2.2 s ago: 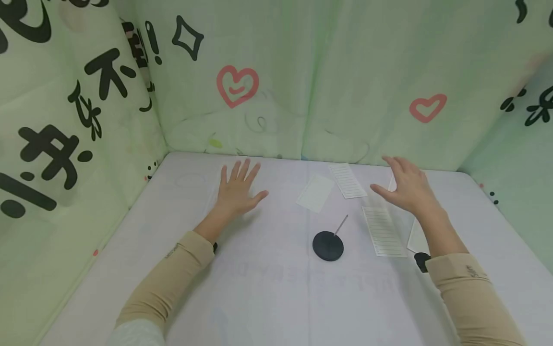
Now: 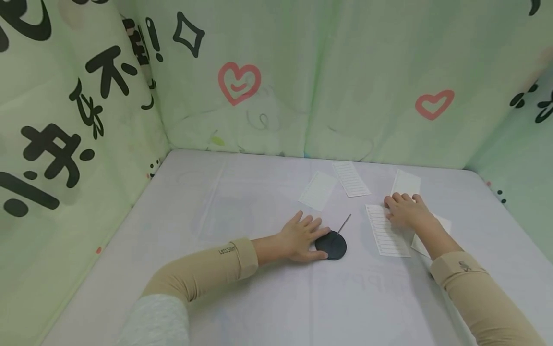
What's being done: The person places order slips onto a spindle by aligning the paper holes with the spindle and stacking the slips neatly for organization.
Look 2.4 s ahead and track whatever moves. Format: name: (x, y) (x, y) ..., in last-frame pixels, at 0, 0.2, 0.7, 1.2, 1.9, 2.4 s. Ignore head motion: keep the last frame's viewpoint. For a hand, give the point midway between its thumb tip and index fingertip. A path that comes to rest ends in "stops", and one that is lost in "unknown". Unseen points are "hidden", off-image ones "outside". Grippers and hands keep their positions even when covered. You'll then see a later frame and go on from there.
lined white order slip: (387, 231) (387, 231) (387, 231) (388, 228) (386, 218) (393, 213)
right hand: (391, 210) (391, 210) (390, 208) (392, 206) (403, 198) (407, 191)

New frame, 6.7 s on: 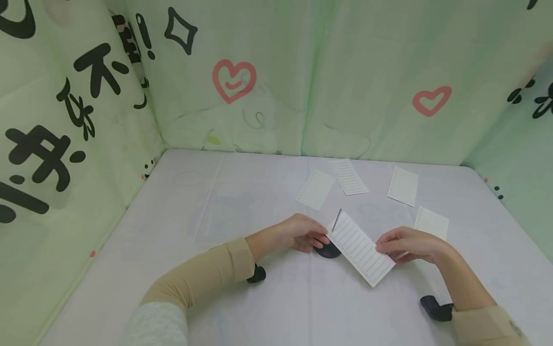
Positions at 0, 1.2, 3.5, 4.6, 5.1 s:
lined white order slip: (362, 248) (358, 255) stops

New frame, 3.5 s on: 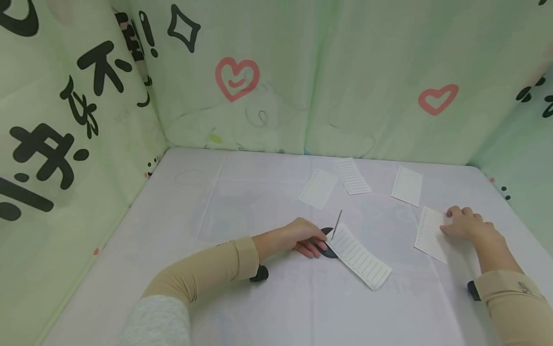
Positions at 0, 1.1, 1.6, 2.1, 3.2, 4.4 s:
lined white order slip: hidden hidden hidden hidden (383, 212) (371, 224)

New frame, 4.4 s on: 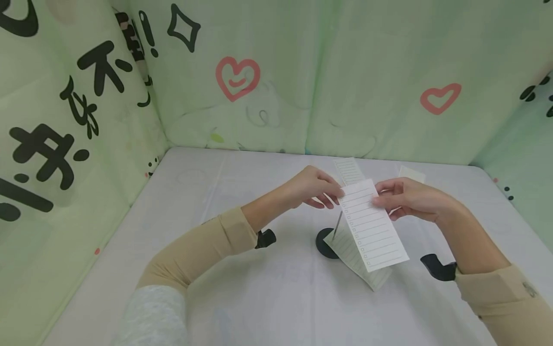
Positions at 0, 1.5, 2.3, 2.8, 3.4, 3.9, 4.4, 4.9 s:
lined white order slip: (372, 225) (375, 228) (372, 229) (372, 231) (370, 235) (363, 249) (363, 255) (361, 257)
left hand: (348, 195) (343, 211) (344, 213) (346, 215) (345, 220) (337, 234) (336, 237) (334, 239)
right hand: (372, 202) (406, 236) (403, 238) (402, 240) (397, 244) (390, 256) (388, 262) (388, 265)

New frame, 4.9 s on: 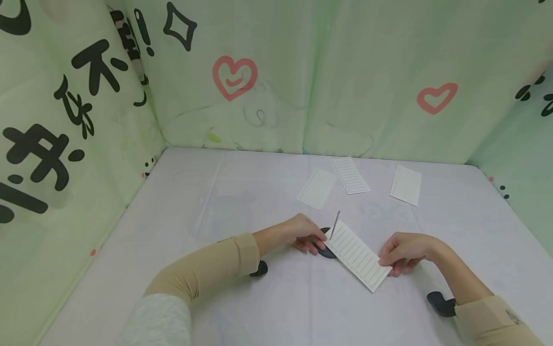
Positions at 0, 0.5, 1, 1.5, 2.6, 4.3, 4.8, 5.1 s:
lined white order slip: (406, 185) (406, 185) (406, 185) (406, 183) (406, 180) (403, 178) (398, 177) (395, 176)
right hand: (385, 264) (385, 264) (394, 229) (418, 189) (419, 186) (420, 175) unknown

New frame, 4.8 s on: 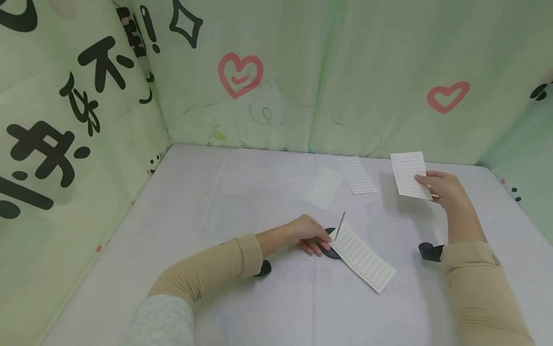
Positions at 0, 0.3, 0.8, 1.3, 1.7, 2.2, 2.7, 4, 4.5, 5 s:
lined white order slip: (406, 178) (403, 177) (390, 184) (378, 195) (369, 207) (371, 215) (374, 220) (378, 230) (377, 230) (369, 241)
left hand: (336, 240) (336, 239) (335, 239) (332, 201) (338, 184) (338, 194) (342, 199) (347, 211) (348, 213) (341, 225)

